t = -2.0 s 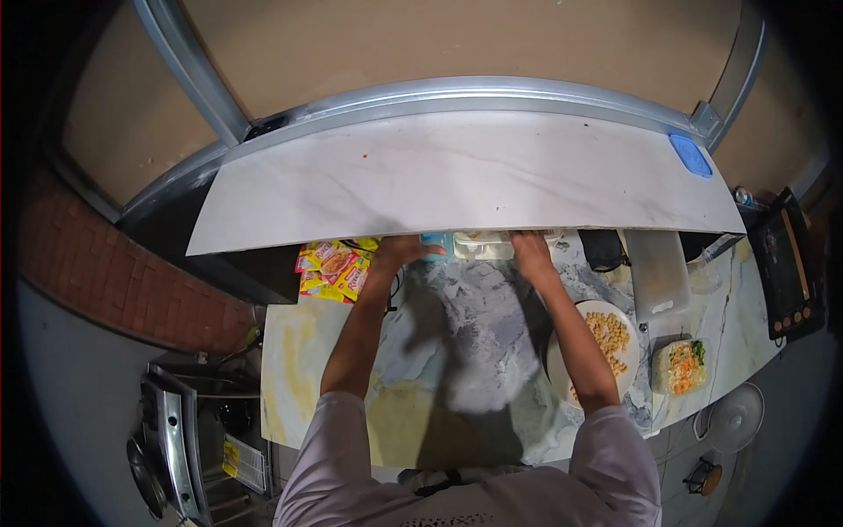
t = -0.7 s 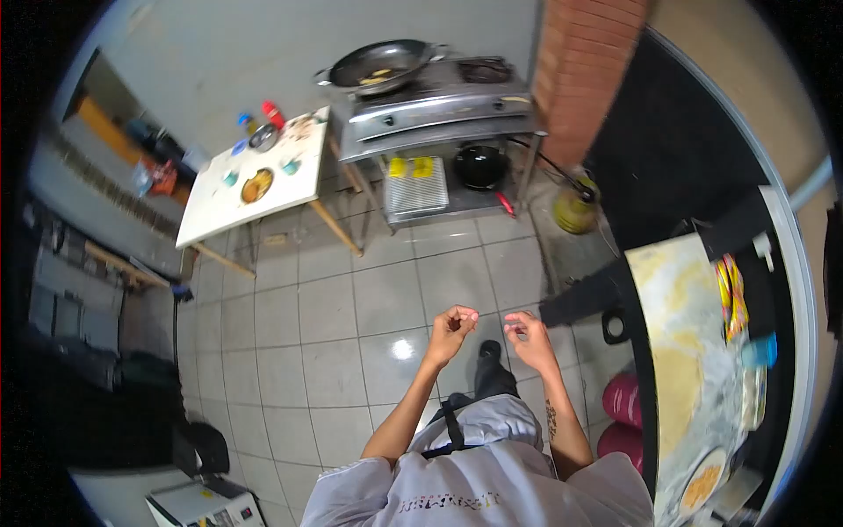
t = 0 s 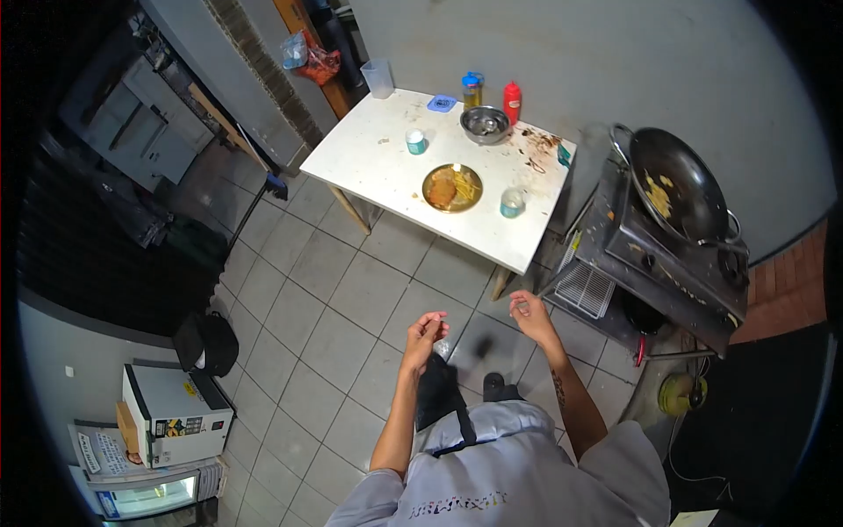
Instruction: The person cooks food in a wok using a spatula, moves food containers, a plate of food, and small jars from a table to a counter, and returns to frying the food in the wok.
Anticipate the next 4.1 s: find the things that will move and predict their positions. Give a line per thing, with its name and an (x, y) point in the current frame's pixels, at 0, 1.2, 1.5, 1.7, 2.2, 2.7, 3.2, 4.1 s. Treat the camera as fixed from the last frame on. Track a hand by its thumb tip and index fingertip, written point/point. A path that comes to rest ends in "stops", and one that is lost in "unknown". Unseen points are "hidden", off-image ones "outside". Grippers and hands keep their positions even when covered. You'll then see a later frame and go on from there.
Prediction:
small teal jar with white top: (416, 142) (417, 135) (423, 128) (423, 125) (387, 115) (407, 128) (496, 332) outside
small clear jar with teal label: (512, 203) (514, 193) (498, 166) (474, 151) (409, 126) (423, 150) (481, 383) outside
left hand: (439, 317)/(447, 316) (423, 143)/(417, 130) (427, 136)/(425, 124) (425, 134)/(428, 120) (384, 125)/(396, 110) (398, 140)/(422, 127) (471, 340)/(514, 342) outside
right hand: (512, 308)/(510, 299) (500, 189)/(519, 188) (485, 162)/(505, 160) (461, 149)/(482, 145) (393, 127)/(414, 120) (404, 145)/(435, 147) (462, 365)/(493, 398) outside

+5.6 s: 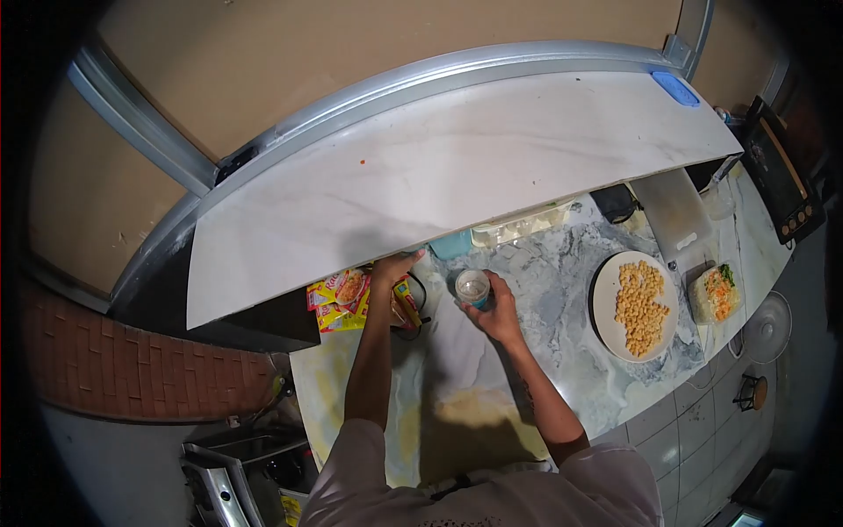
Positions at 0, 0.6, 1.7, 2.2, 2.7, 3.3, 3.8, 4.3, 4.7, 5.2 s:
small clear jar with teal label: (474, 289) (443, 275) (428, 267) stops
left hand: (423, 248)/(410, 237) (427, 249)/(415, 240) (425, 365)/(426, 363) (356, 479)/(368, 482) outside outside outside outside outside outside
right hand: (466, 304)/(482, 273) (438, 290)/(456, 261) (456, 360)/(450, 357) (376, 463)/(369, 465) outside outside outside outside outside outside

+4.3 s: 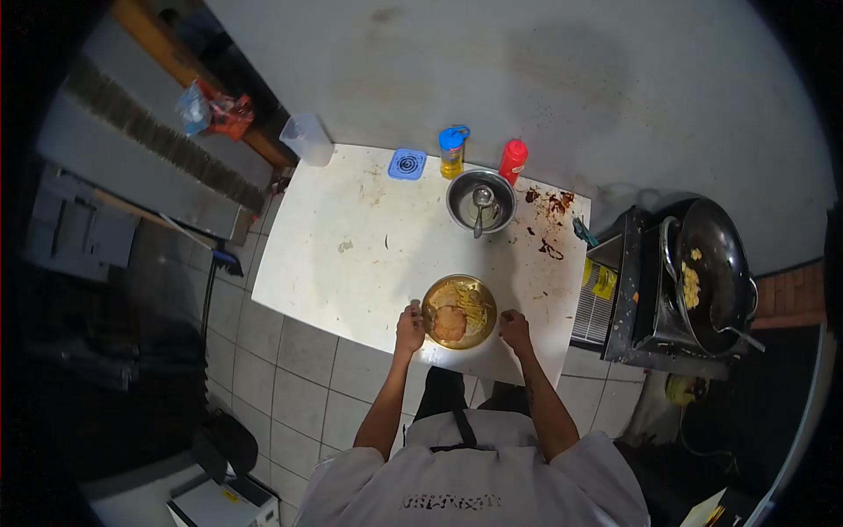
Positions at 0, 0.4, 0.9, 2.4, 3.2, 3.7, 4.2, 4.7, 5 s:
gold plate with cutlet and fries: (458, 311) (458, 313) (510, 324) outside hidden hidden hidden hidden hidden
left hand: (419, 318)/(417, 306) (423, 308)/(424, 298) (475, 304)/(483, 294) outside unknown
right hand: (501, 318)/(501, 314) (494, 316)/(499, 315) (546, 339)/(546, 340) outside unknown

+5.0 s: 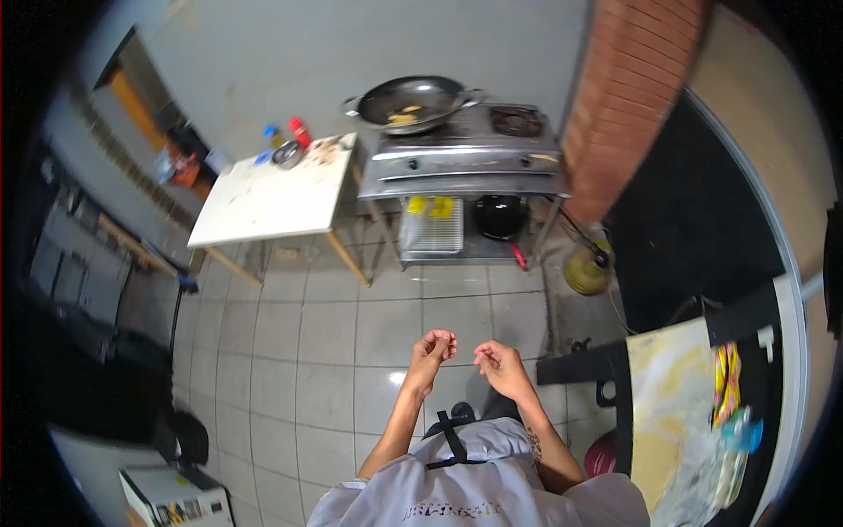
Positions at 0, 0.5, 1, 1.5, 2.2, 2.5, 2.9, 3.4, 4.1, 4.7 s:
clear square plastic container: (220, 161) (220, 161) (220, 161) (220, 161) (220, 161) (220, 159) (222, 154) (245, 153) (306, 314) (474, 412)
left hand: (448, 335)/(453, 339) (301, 266)/(309, 270) (253, 224)/(258, 224) (215, 197)/(219, 197) (219, 164)/(215, 159) (224, 163)/(219, 160) (220, 164)/(220, 164) (236, 166)/(236, 162) (279, 246)/(305, 227) (495, 352)/(506, 383)
right hand: (482, 355)/(479, 353) (341, 234)/(337, 234) (282, 196)/(279, 196) (245, 192)/(245, 193) (250, 173)/(249, 174) (257, 184)/(255, 184) (246, 190)/(245, 190) (243, 180)/(254, 165) (297, 304)/(318, 319) (441, 406)/(479, 444)

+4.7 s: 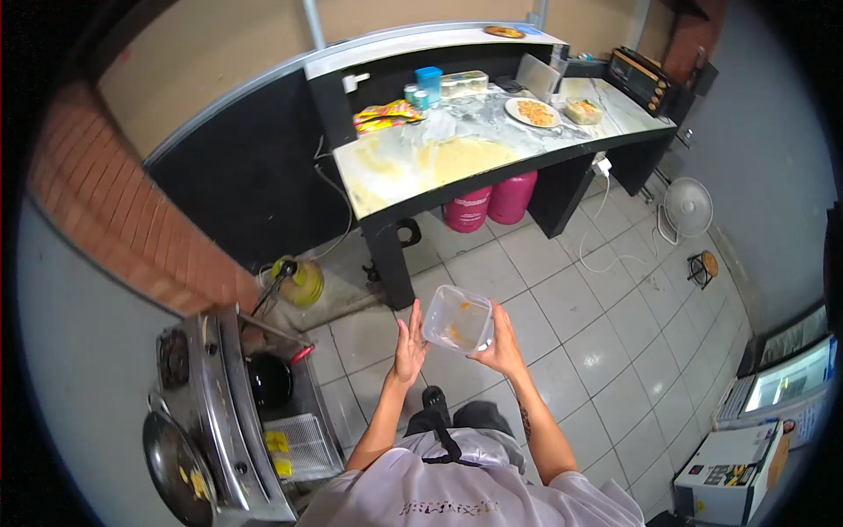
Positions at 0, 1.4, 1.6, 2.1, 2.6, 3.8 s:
clear square plastic container: (458, 320) (502, 61) (506, 61) (500, 69) (502, 56) hidden
left hand: (397, 321)/(421, 307) (509, 70)/(493, 59) (511, 67)/(497, 59) (504, 67)/(490, 67) (496, 69)/(482, 64) (378, 396)/(378, 426)
right hand: (466, 354)/(484, 303) (517, 107)/(517, 99) (520, 105)/(517, 100) (528, 100)/(524, 93) (518, 98)/(514, 93) (358, 361)/(365, 360)

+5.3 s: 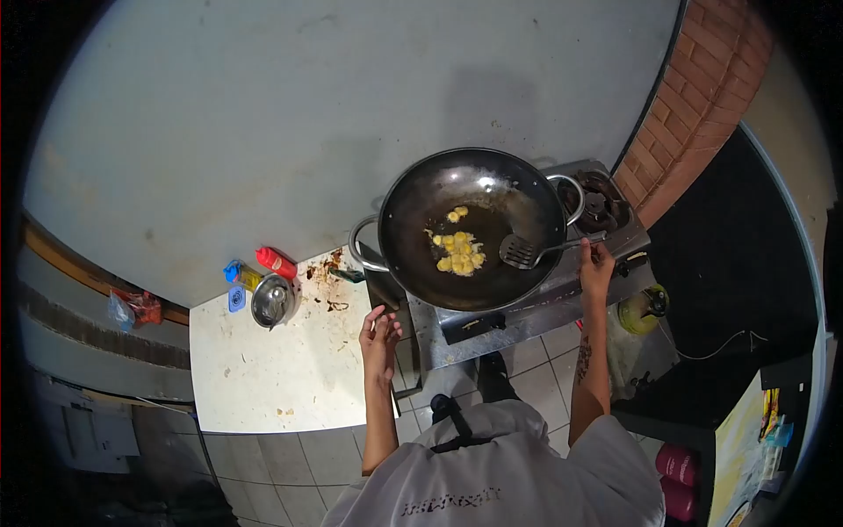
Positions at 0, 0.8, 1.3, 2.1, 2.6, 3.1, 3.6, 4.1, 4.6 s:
metal slotted spatula: (541, 250) (529, 201) (492, 186) (492, 177) (480, 174) (490, 178) (476, 173) (476, 177) (465, 176)
left hand: (385, 317)/(383, 308) (348, 278)/(342, 274) (340, 252)/(337, 249) (349, 247)/(355, 250) (349, 247)/(347, 246) (347, 251)/(349, 249) stops
right hand: (582, 240)/(584, 243) (533, 204)/(536, 200) (518, 183)/(520, 182) (509, 172)/(511, 172) (505, 169)/(508, 169) (504, 168)/(510, 168) (497, 168)/(502, 170) (492, 172)/(497, 172) (485, 168)/(489, 171)

